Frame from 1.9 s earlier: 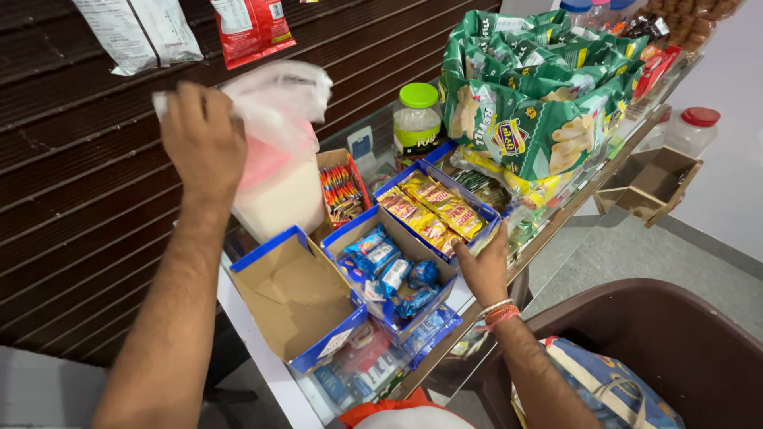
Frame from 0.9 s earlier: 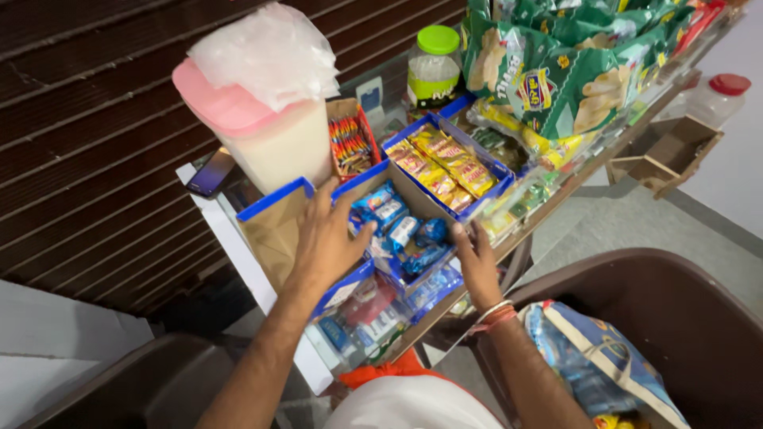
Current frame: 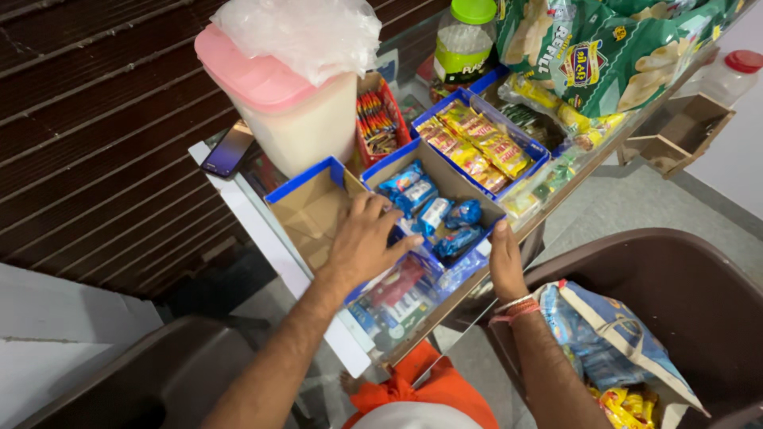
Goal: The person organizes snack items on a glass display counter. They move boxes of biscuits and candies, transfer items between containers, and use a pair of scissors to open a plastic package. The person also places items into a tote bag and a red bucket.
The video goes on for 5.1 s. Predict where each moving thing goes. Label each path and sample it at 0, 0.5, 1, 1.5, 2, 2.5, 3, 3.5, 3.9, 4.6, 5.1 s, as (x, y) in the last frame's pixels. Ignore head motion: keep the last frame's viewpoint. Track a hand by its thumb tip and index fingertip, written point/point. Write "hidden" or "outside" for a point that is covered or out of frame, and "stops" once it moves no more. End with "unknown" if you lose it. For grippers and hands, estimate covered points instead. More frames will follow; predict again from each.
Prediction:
blue Elmore cardboard box with yellowish bottom: (432, 209) (431, 209) (425, 204) (433, 213) (427, 213) (424, 227) (444, 256) (442, 233) (445, 230) (448, 311) (428, 309)
left hand: (417, 243)/(398, 216) (419, 242)/(403, 215) (414, 244)/(400, 219) (411, 241)/(394, 222) (408, 257)/(395, 223) (390, 272)/(383, 239) (380, 274)/(374, 258) (404, 220)/(404, 191) (389, 218)/(394, 199) (379, 320)/(370, 276) (362, 313)/(363, 294)
right hand: (503, 224)/(485, 212) (498, 225)/(495, 215) (483, 240)/(490, 220) (470, 252)/(496, 225) (458, 255)/(507, 226) (429, 282)/(458, 260) (507, 301)/(511, 292) (495, 283)/(505, 276) (485, 306)/(504, 284) (507, 393)/(527, 385) (462, 327)/(468, 298)

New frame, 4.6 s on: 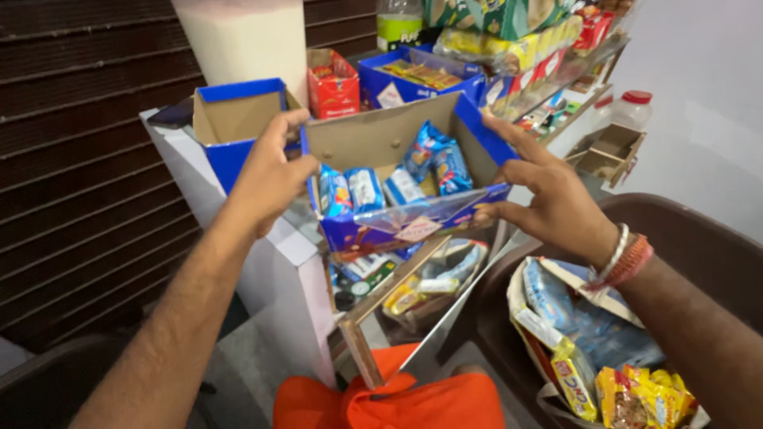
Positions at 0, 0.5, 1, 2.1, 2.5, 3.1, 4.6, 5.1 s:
blue Elmore cardboard box with yellowish bottom: (405, 176) (380, 193) (379, 197) (404, 163) (404, 161) (382, 125) (372, 105) (372, 105)
blue Elmore cardboard box with plain brown interior: (248, 133) (248, 133) (248, 133) (248, 133) (258, 136) (248, 180) (312, 188) (316, 188)
small blue biscuit packet: (422, 149) (422, 149) (396, 181) (458, 136) (461, 145) (395, 114) (222, 162) (222, 162)
left hand: (320, 161)/(309, 115) (301, 163)/(303, 141) (304, 174)/(309, 164) (341, 136)/(330, 140) (281, 151)/(254, 129) (224, 222)/(199, 198) (250, 153)/(244, 146) (274, 155)/(261, 144)
right hand: (484, 220)/(503, 194) (419, 161)/(421, 128) (406, 200)/(403, 158) (459, 142)/(467, 121) (456, 147)/(481, 137) (395, 114)/(413, 114) (364, 93)/(376, 86) (398, 136)/(388, 118)

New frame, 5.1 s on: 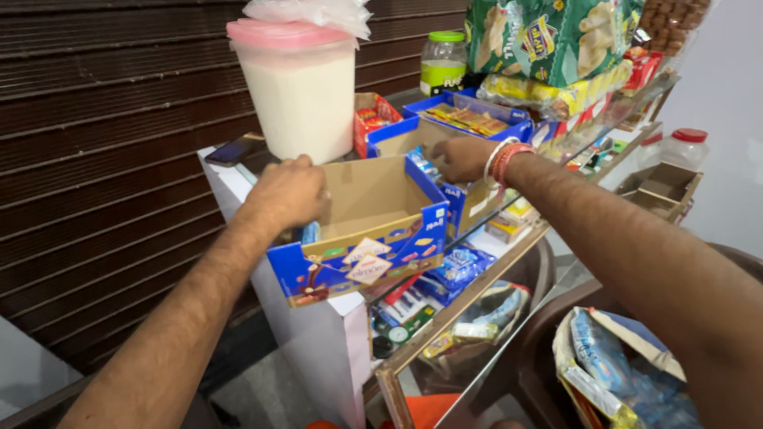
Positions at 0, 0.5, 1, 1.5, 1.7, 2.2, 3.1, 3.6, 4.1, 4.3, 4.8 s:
small blue biscuit packet: hidden hidden (426, 149) (346, 188) (338, 203) (315, 226) stops
small blue biscuit packet: hidden hidden hidden hidden hidden hidden hidden hidden hidden (385, 136) (348, 220)
left hand: (324, 197)/(312, 186) (331, 199)/(320, 187) (330, 191)/(324, 185) (318, 169)/(325, 168) (307, 165)/(320, 164) (307, 165)/(323, 163) (313, 171)/(326, 168) stops
right hand: (444, 178)/(433, 159) (441, 178)/(429, 170) (435, 155)/(459, 147) (347, 195)/(361, 169) (344, 208)/(351, 181) (331, 234)/(328, 235) (422, 125)/(427, 121) (465, 193)/(456, 188) (428, 144)/(441, 108) (384, 145)/(374, 108) (356, 240)/(339, 209)

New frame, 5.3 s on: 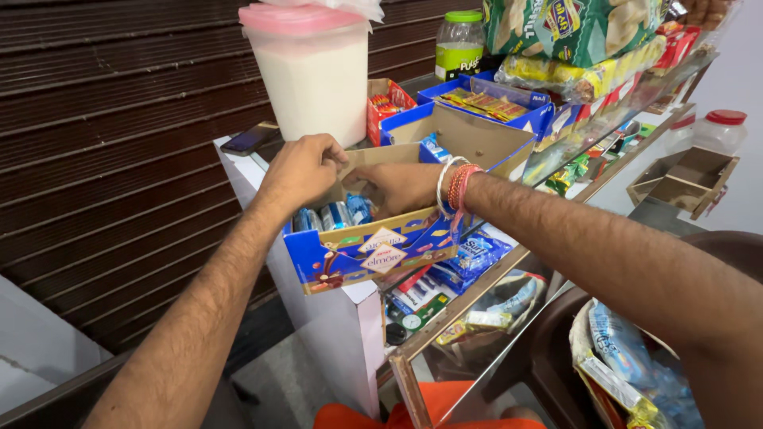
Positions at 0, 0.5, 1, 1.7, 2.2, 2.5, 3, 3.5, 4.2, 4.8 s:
blue Elmore cardboard box with plain brown interior: (373, 219) (375, 216) (375, 217) (363, 214) (362, 195) (347, 187) (335, 177) (338, 172) stops
small blue biscuit packet: hidden hidden hidden (443, 116) (417, 116) (379, 130) (362, 158) (362, 171) (379, 152) (379, 152)
left hand: (327, 163)/(341, 159) (327, 163)/(340, 160) (329, 164)/(341, 161) (356, 167)/(347, 160) (349, 141)/(339, 151) (344, 137)/(336, 145) (331, 175)/(329, 127) (334, 165)/(337, 120) (340, 149)/(343, 114) (338, 144)/(345, 122)
right hand: (376, 228)/(349, 187) (438, 131)/(444, 122) (445, 169)/(427, 151) (449, 141)/(447, 120) (410, 115)/(413, 117) (365, 149)/(383, 121) (359, 181)/(377, 156) (362, 191)/(364, 165) (402, 111)/(406, 104) (428, 157)/(425, 145)

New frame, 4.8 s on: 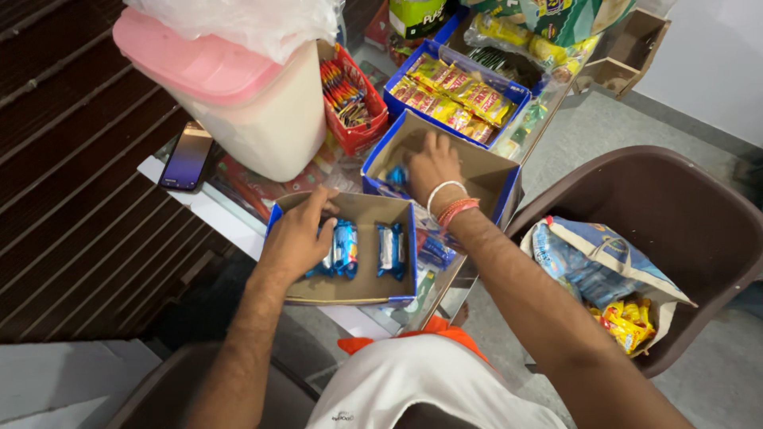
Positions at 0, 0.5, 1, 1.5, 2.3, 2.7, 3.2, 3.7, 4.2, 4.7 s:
blue Elmore cardboard box with yellowish bottom: (444, 176) (444, 176) (444, 176) (444, 176) (484, 147) (447, 124) (411, 147) (421, 160) (427, 163) (437, 171)
small blue biscuit packet: (399, 175) (376, 218) (368, 250) (376, 252) (375, 261) stops
left hand: (334, 222)/(333, 193) (355, 235)/(357, 201) (359, 265)/(360, 227) (364, 277)/(384, 245) (378, 222)/(364, 185) (378, 190)/(312, 118) (385, 172)/(301, 107) (407, 173)/(338, 108) (412, 165)/(348, 105) (417, 162)/(362, 119)
right hand: (414, 179)/(407, 162) (360, 222)/(386, 196) (382, 229)/(376, 212) (394, 236)/(390, 213) (510, 249)/(513, 232) (459, 261)/(463, 251) (490, 193)/(502, 153) (481, 166)/(513, 82) (476, 164)/(501, 140) (471, 163)/(501, 143)

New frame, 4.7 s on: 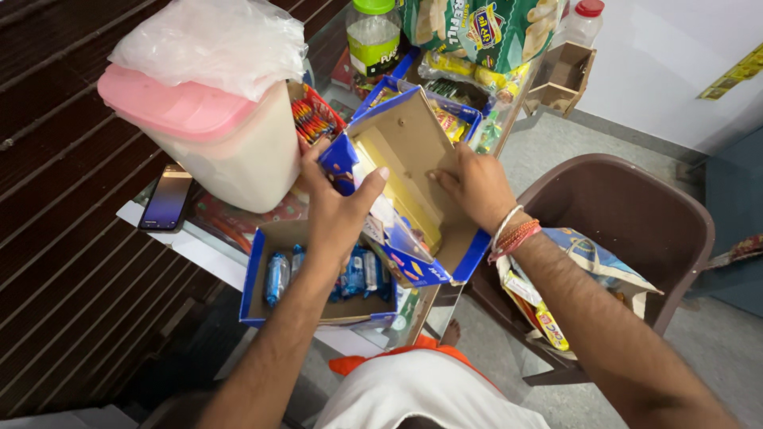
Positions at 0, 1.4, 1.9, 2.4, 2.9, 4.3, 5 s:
blue Elmore cardboard box with yellowish bottom: (405, 187) (403, 174) (367, 127) (227, 236) outside outside outside
left hand: (381, 174)/(330, 143) (368, 180)/(310, 133) (363, 189)/(278, 137) (239, 311)/(157, 320) outside outside outside
right hand: (433, 175)/(456, 155) (447, 161)/(433, 139) (437, 128)/(428, 124) (370, 196)/(354, 175) outside outside outside

